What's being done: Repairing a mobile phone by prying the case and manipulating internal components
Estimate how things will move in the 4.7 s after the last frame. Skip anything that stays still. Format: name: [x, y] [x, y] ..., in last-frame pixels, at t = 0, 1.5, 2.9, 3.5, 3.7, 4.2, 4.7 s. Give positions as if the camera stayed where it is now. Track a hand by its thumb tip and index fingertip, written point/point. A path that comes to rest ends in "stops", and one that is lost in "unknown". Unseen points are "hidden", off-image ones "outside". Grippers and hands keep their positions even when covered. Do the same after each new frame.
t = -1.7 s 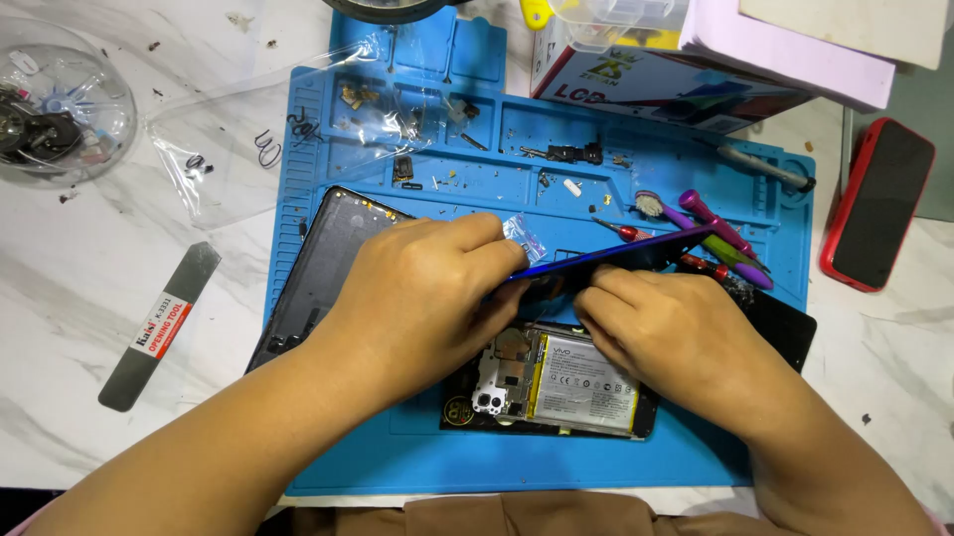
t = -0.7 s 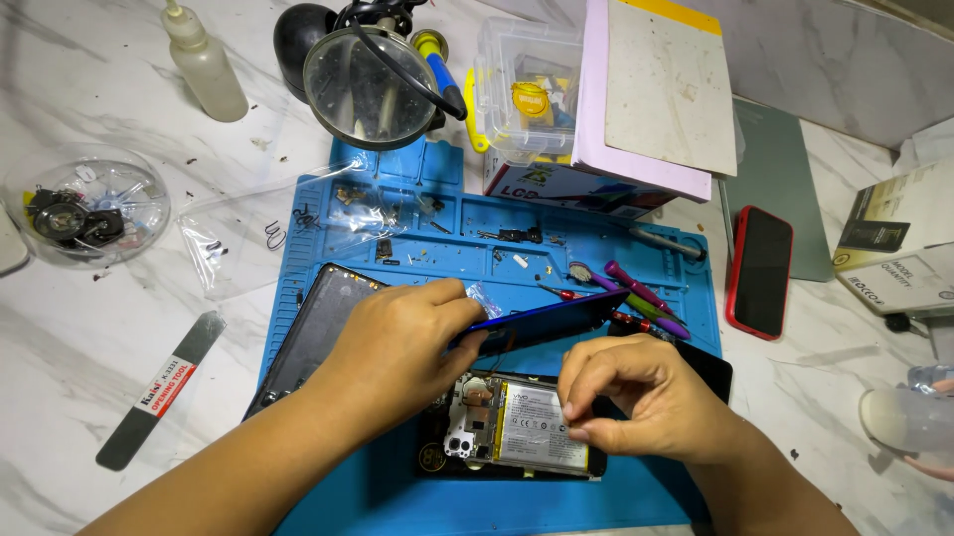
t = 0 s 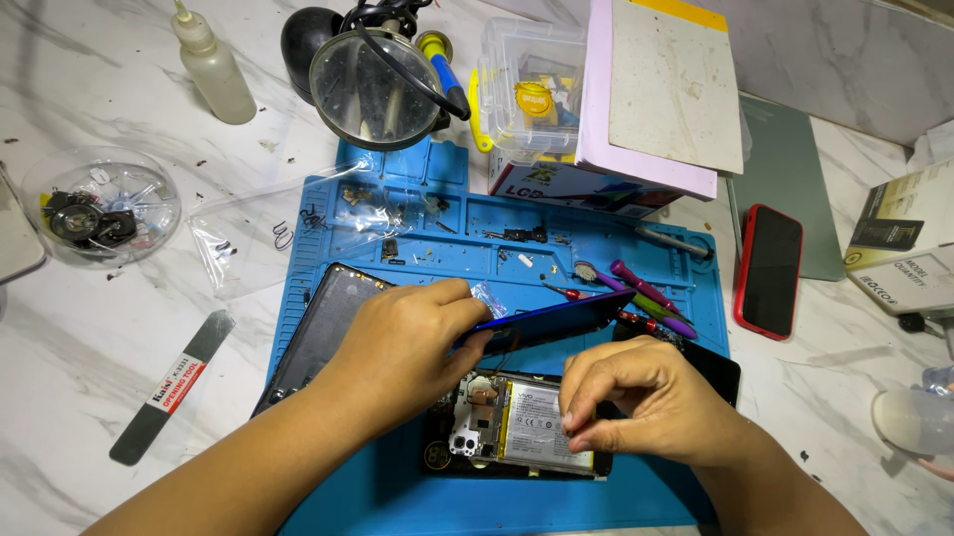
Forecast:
right hand: [568, 448]/[573, 432] [561, 416]/[565, 407] [531, 354]/[525, 353] [515, 341]/[517, 340] [519, 341]/[508, 337] [512, 331]/[505, 337] [508, 328]/[520, 328]

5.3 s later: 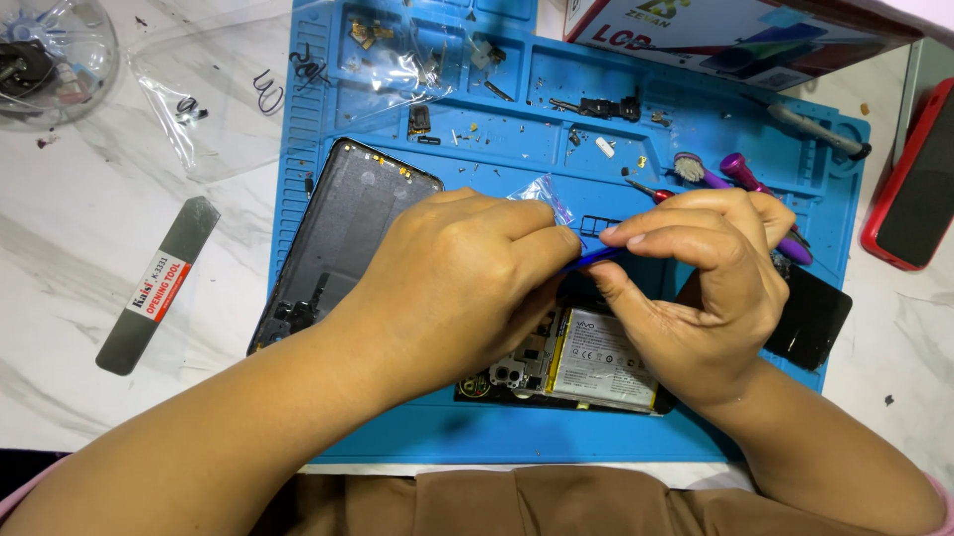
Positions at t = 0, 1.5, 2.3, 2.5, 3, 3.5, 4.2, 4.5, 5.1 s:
blue phone back cover: [634, 256] [631, 276] [645, 264] [657, 263] [651, 271] [654, 256] [635, 258] [637, 252] [647, 249]
left hand: [569, 268]/[539, 267] [565, 274]/[543, 276] [589, 295]/[555, 302] [592, 279]/[557, 318] [616, 302]/[555, 339] [603, 280]/[573, 290] [566, 279]/[567, 256] [555, 278]/[562, 258] [566, 275]/[569, 257]
right hand: [592, 249]/[642, 251] [602, 260]/[644, 274] [615, 303]/[629, 301] [616, 321]/[642, 323] [624, 328]/[630, 342] [615, 303]/[640, 312] [611, 262]/[591, 286] [601, 267]/[586, 273] [605, 260]/[605, 269]

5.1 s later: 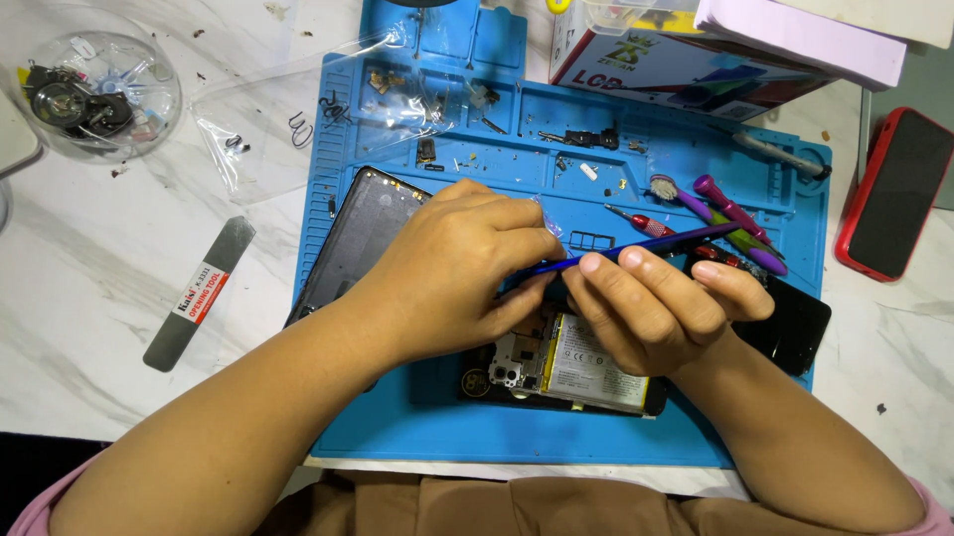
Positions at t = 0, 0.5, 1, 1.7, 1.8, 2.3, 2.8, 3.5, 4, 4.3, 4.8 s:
blue phone back cover: [616, 256] [602, 253] [603, 258] [605, 268] stops
left hand: [548, 282]/[550, 266] [546, 277]/[543, 261] [547, 279]/[538, 270] [548, 287]/[538, 276] [553, 282]/[535, 281] [554, 268]/[530, 278] [559, 261]/[531, 283] [565, 255]/[528, 279] [558, 264]/[534, 281] [561, 265]/[529, 286] [570, 258]/[532, 288]
right hand: [581, 267]/[579, 273] [565, 279]/[584, 270] [572, 266]/[631, 263] [572, 265]/[619, 264] [572, 269]/[623, 271] [579, 256]/[634, 282] [581, 262]/[646, 300] [577, 251]/[638, 287] [577, 259]/[638, 286] [575, 264]/[635, 290] [582, 262]/[647, 319]

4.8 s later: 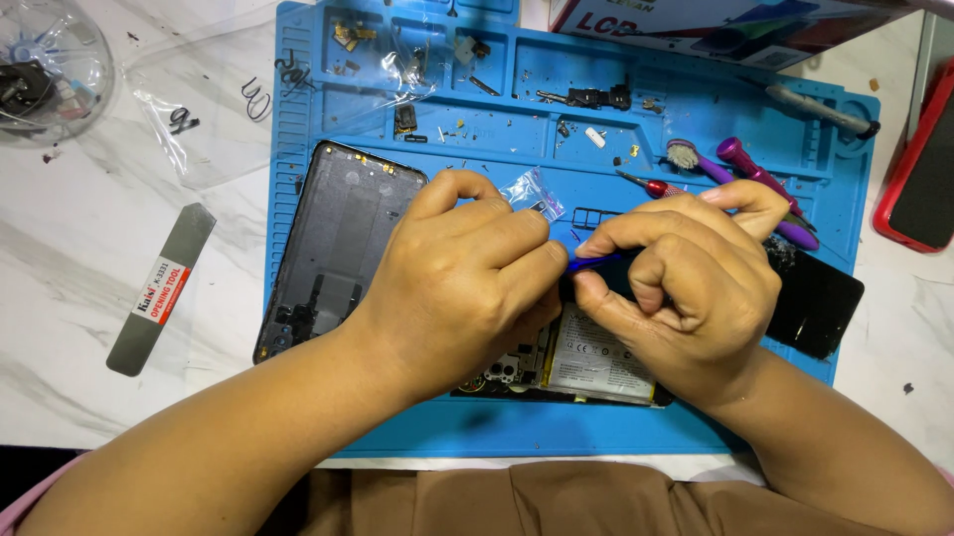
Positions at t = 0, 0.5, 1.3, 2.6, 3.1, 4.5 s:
blue phone back cover: [611, 261] [614, 250] [611, 256] [609, 256] [611, 258] [657, 281]
left hand: [569, 245]/[525, 280] [558, 235]/[521, 266] [552, 250]/[521, 274] [559, 253]/[541, 258] [564, 263]/[538, 261] [621, 372]/[552, 387]
right hand: [585, 246]/[660, 315] [580, 238]/[656, 291] [581, 246]/[658, 298] [583, 239]/[654, 312] [595, 238]/[639, 297] [666, 308]/[653, 338]

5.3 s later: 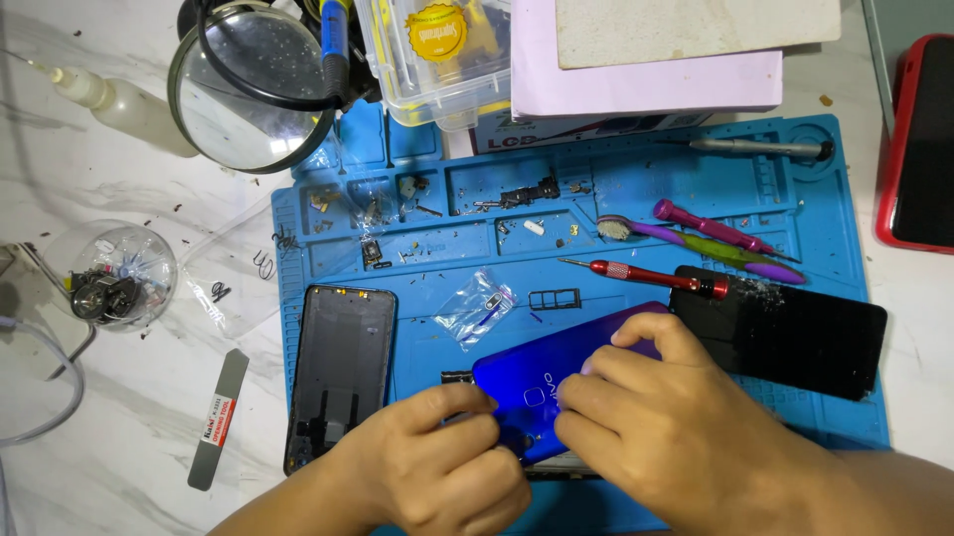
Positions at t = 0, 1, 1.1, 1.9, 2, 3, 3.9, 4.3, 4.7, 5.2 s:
blue phone back cover: [572, 377] [528, 364] [525, 365] [512, 377] [512, 379] [508, 334] [527, 322] [516, 329] [512, 333] [510, 338]
left hand: [518, 465]/[467, 496] [486, 369]/[478, 372] [489, 368]/[478, 374] [494, 370]/[468, 386] [497, 368]/[465, 390] [482, 339]/[475, 322] [468, 316]/[470, 286] [466, 315]/[467, 288] [465, 319]/[467, 298] [470, 322]/[462, 309]
right hand: [574, 400]/[592, 439] [513, 367]/[511, 360] [514, 361]/[514, 365] [518, 359]/[513, 373] [512, 357]/[511, 373] [507, 308]/[498, 309] [527, 268]/[517, 285] [507, 296]/[498, 299] [499, 305]/[488, 305] [497, 307]/[485, 310]

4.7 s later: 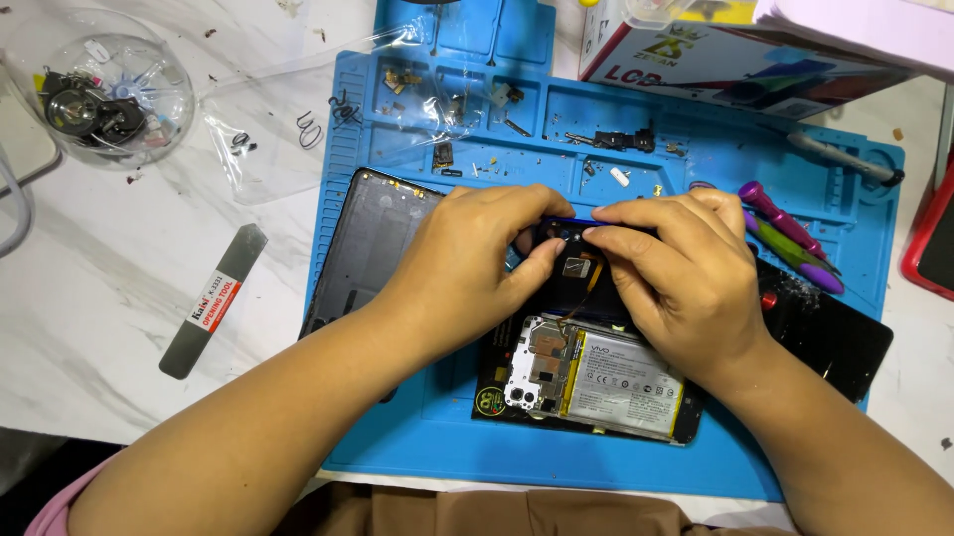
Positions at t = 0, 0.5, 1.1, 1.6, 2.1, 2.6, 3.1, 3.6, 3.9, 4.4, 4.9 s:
blue phone back cover: [611, 274] [609, 278] [620, 267] [613, 265] [637, 277] [642, 278] [643, 278] [647, 276] [634, 277] [625, 278] [619, 280]
right hand: [604, 242]/[591, 239] [600, 244]/[588, 243] [587, 256]/[594, 261] [570, 254]/[574, 263] [655, 382]/[655, 391] [679, 420]/[633, 437] [627, 397]/[664, 439] [640, 400]/[633, 411] [641, 277]/[654, 284] [629, 252]/[625, 260] [603, 248]/[593, 262]

